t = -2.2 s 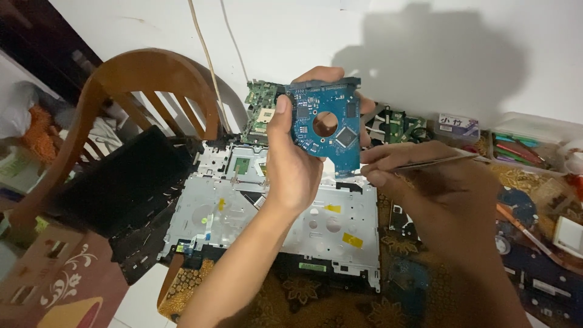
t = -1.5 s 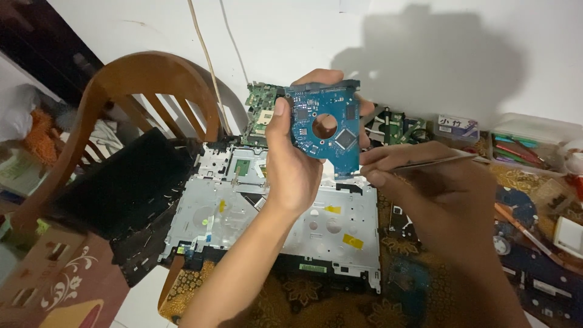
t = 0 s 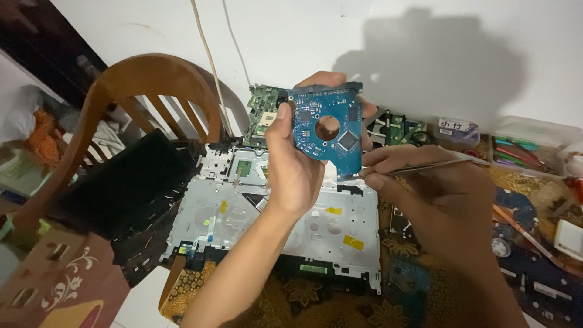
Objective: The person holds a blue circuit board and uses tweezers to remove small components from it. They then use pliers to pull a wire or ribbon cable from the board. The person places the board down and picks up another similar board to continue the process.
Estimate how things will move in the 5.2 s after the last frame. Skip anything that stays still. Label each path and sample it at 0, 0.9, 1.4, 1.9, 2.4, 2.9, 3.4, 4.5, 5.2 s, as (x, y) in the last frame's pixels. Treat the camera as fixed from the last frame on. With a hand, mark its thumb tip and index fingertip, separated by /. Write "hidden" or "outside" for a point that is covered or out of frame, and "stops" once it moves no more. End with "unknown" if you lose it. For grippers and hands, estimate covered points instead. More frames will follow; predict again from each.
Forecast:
blue circuit board: (330, 128) (326, 123) (359, 132) (360, 162) (370, 180) (405, 190) (354, 206) (359, 214) (361, 215)
metal tweezers: (419, 168) (439, 159) (461, 113) (477, 116) (512, 117) (503, 172) (423, 174) (424, 180) (430, 181)
left hand: (287, 103)/(341, 84) (292, 98)/(337, 78) (345, 128)/(326, 106) (363, 168)/(367, 104) (385, 158)/(405, 181) (401, 166)/(402, 167) (343, 189)/(354, 175) (354, 201)/(346, 203) (357, 201)/(343, 204)
right hand: (371, 174)/(374, 170) (386, 165)/(397, 160) (447, 132)/(425, 145) (400, 165)/(425, 171) (436, 133)/(439, 148) (442, 158)/(453, 153) (370, 171)/(381, 169) (378, 174)/(384, 173) (378, 176)/(384, 174)

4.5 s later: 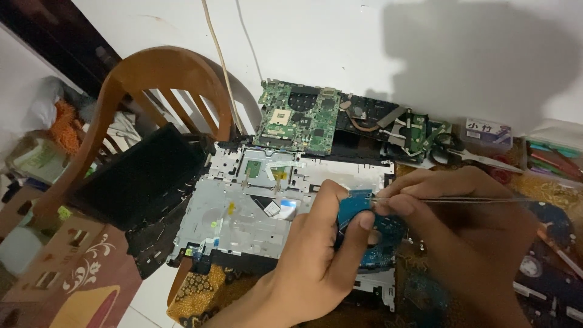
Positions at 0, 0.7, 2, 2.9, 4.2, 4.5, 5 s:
blue circuit board: (372, 233) (375, 234) (378, 240) stops
metal tweezers: (451, 200) (458, 202) (465, 208) stops

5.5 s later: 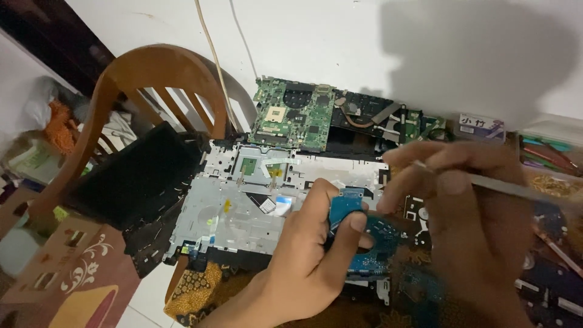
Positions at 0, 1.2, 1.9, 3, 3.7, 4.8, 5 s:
blue circuit board: (367, 237) (376, 250) (377, 250) (378, 257) (380, 262) (372, 219) (407, 216)
metal tweezers: (496, 186) (456, 176) (457, 174) (449, 163) (453, 164) (464, 159) (536, 159)
left hand: (360, 220)/(347, 218) (376, 228)/(360, 225) (376, 228)/(361, 225) (374, 237)/(362, 235) (374, 236)/(363, 238) (368, 195)/(339, 221) (385, 191)/(388, 191)
right hand: (448, 170)/(435, 159) (369, 203)/(382, 211) (371, 201)/(383, 209) (360, 213)/(382, 221) (361, 214)/(384, 214) (370, 230)/(406, 207) (412, 215)/(423, 196)

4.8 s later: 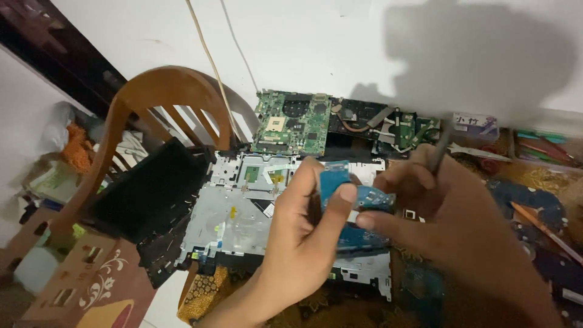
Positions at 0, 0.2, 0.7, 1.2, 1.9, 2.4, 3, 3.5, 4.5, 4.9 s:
blue circuit board: (358, 212) (390, 208) (407, 208) (402, 205) (406, 204) (395, 203) (384, 194) (379, 200) (382, 207) (393, 211)
metal tweezers: (439, 153) (504, 149) (481, 141) (469, 144) (504, 146) (463, 141) (454, 136) (452, 138) (451, 137) (465, 134)
left hand: (348, 188)/(325, 213) (364, 184)/(366, 184) (375, 200)/(377, 173) (367, 165)/(369, 190) (372, 183)/(378, 170) (370, 163)/(360, 193) (360, 156)/(353, 184) (355, 153)/(354, 180) (360, 161)/(360, 185) (347, 169)/(347, 207)
right hand: (360, 223)/(392, 201) (399, 208)/(409, 191) (389, 209)/(461, 206) (380, 208)/(446, 200) (378, 201)/(402, 198) (364, 192)/(422, 194) (366, 184)/(422, 178) (363, 186)/(425, 186) (365, 192)/(427, 187) (375, 196)/(408, 183)

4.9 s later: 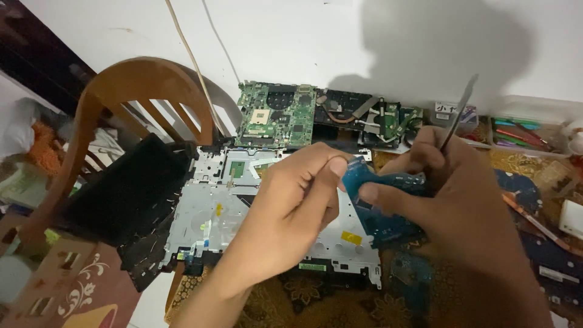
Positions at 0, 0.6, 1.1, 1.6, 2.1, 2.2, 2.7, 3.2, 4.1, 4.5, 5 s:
blue circuit board: (386, 200) (392, 215) (401, 216) (407, 220) (402, 235) (410, 243) outside outside (571, 229) (568, 221) (440, 197)
metal tweezers: (455, 120) (469, 132) (484, 132) (482, 134) (475, 142) (504, 160) outside outside hidden hidden hidden
left hand: (341, 159)/(340, 199) (362, 176)/(370, 191) (356, 192)/(367, 178) (373, 180)/(375, 199) (282, 134)/(316, 206) (329, 161)/(361, 159) (442, 285)/(441, 271) (463, 326)/(452, 284) (348, 215)/(366, 192) (326, 198)/(345, 198) (325, 201)/(341, 198)
right hand: (366, 186)/(399, 172) (374, 207)/(426, 189) (376, 206)/(395, 183) (381, 209)/(448, 200) (377, 215)/(419, 199) (389, 219)/(463, 216) outside outside outside outside (449, 190)/(472, 186)

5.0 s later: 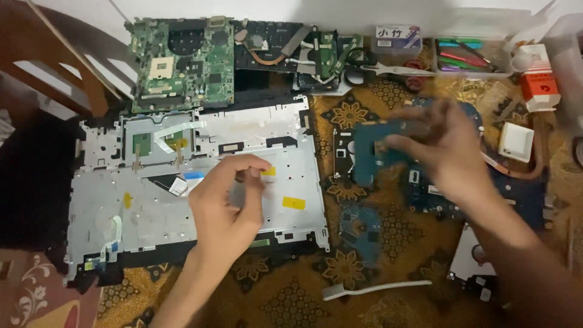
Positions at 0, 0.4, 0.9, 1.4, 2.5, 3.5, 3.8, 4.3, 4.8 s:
blue circuit board: (381, 149) (351, 149) (349, 147) (349, 147) (350, 148) (349, 158) stops
metal tweezers: hidden (409, 102) (401, 98) (395, 101) (375, 99) (381, 192) (425, 186) hidden (335, 102)
blue circuit board: (360, 231) (360, 231) (360, 231) (360, 231) (360, 231) (367, 225) (376, 226) (123, 88) outside
left hand: (246, 174)/(266, 168) (256, 175)/(270, 168) (259, 178)/(272, 171) (257, 177)/(270, 170) (254, 177)/(267, 170) (268, 191)/(284, 188) (301, 205)/(306, 194) unknown
right hand: (393, 135)/(417, 126) (367, 138)/(398, 126) (362, 140)/(377, 120) (363, 140)/(383, 125) (352, 143)/(359, 124) (377, 249)/(378, 202) (384, 244)/(381, 195) unknown

